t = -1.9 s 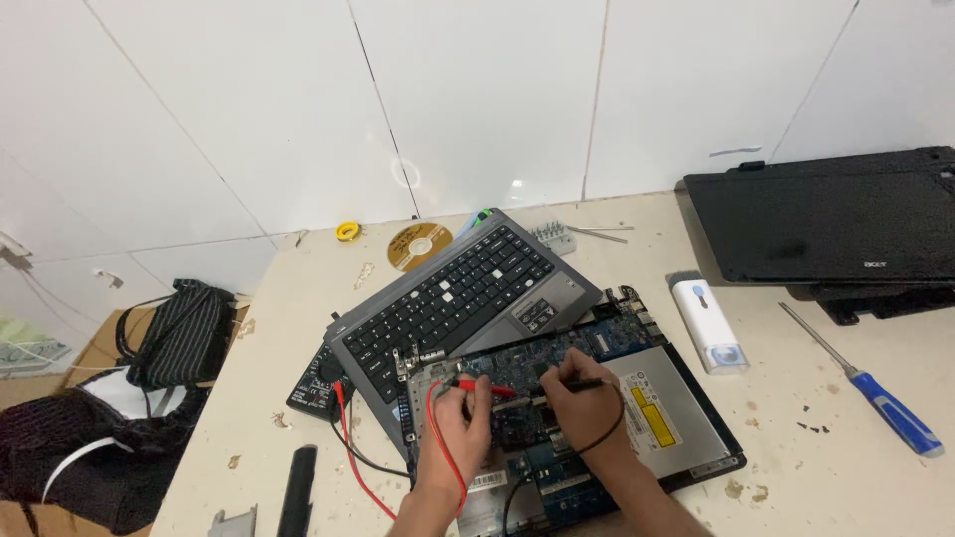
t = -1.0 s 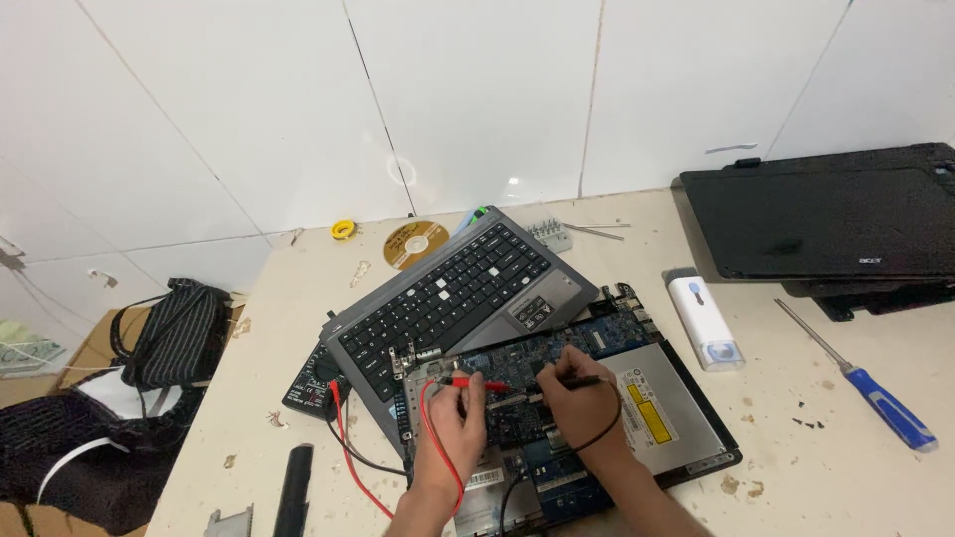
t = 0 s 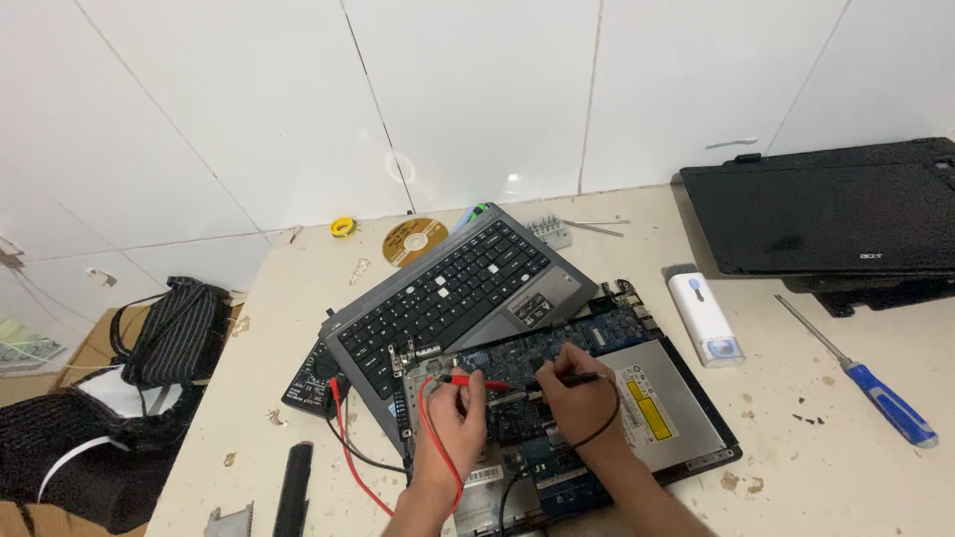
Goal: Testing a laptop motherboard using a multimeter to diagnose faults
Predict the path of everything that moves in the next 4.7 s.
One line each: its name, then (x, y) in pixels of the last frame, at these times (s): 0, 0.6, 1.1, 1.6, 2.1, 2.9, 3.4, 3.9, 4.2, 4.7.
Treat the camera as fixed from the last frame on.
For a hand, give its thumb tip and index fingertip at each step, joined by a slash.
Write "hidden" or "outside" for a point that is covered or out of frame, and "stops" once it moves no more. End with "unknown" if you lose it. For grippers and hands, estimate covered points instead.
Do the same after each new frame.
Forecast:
black multimeter probe: (573, 379) (571, 378) (571, 379) (572, 379) (572, 380) (779, 411) (731, 418) (687, 424) (593, 362) (571, 387)
left hand: (478, 372)/(466, 418) (477, 373)/(467, 416) (478, 373)/(474, 411) (477, 371)/(470, 411) (478, 372)/(470, 410) (478, 364)/(476, 405) (479, 358)/(484, 395) (470, 364)/(491, 383) (477, 366)/(485, 407) (478, 373)/(487, 408)
right hand: (548, 366)/(571, 389) (546, 361)/(567, 389) (546, 363)/(570, 388) (547, 364)/(569, 389) (546, 361)/(566, 389) (700, 409)/(675, 375) unknown

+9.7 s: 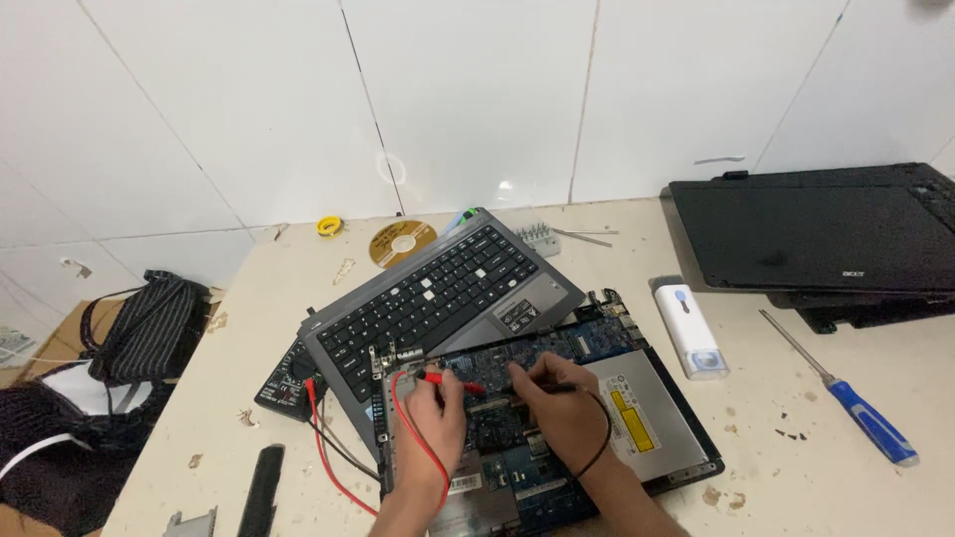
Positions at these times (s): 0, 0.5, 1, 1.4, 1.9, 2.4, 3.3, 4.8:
red multimeter probe: (452, 383) (451, 381) (457, 381) (458, 381) (457, 379) (462, 381) (460, 379) (474, 383)
black multimeter probe: (552, 388) (554, 386) (559, 385) (557, 385) (565, 382) (561, 384) (563, 385) (583, 384)
left hand: (449, 371)/(453, 412) (445, 370)/(450, 407) (454, 372)/(459, 401) (456, 372)/(458, 410) (452, 373)/(453, 416) (460, 369)/(461, 411) (459, 371)/(458, 409) (476, 376)/(460, 425)
right hand: (511, 369)/(533, 400) (518, 365)/(534, 398) (525, 360)/(550, 393) (523, 362)/(543, 394) (529, 359)/(547, 395) (528, 362)/(547, 397) (530, 363)/(555, 394) (557, 361)/(569, 395)

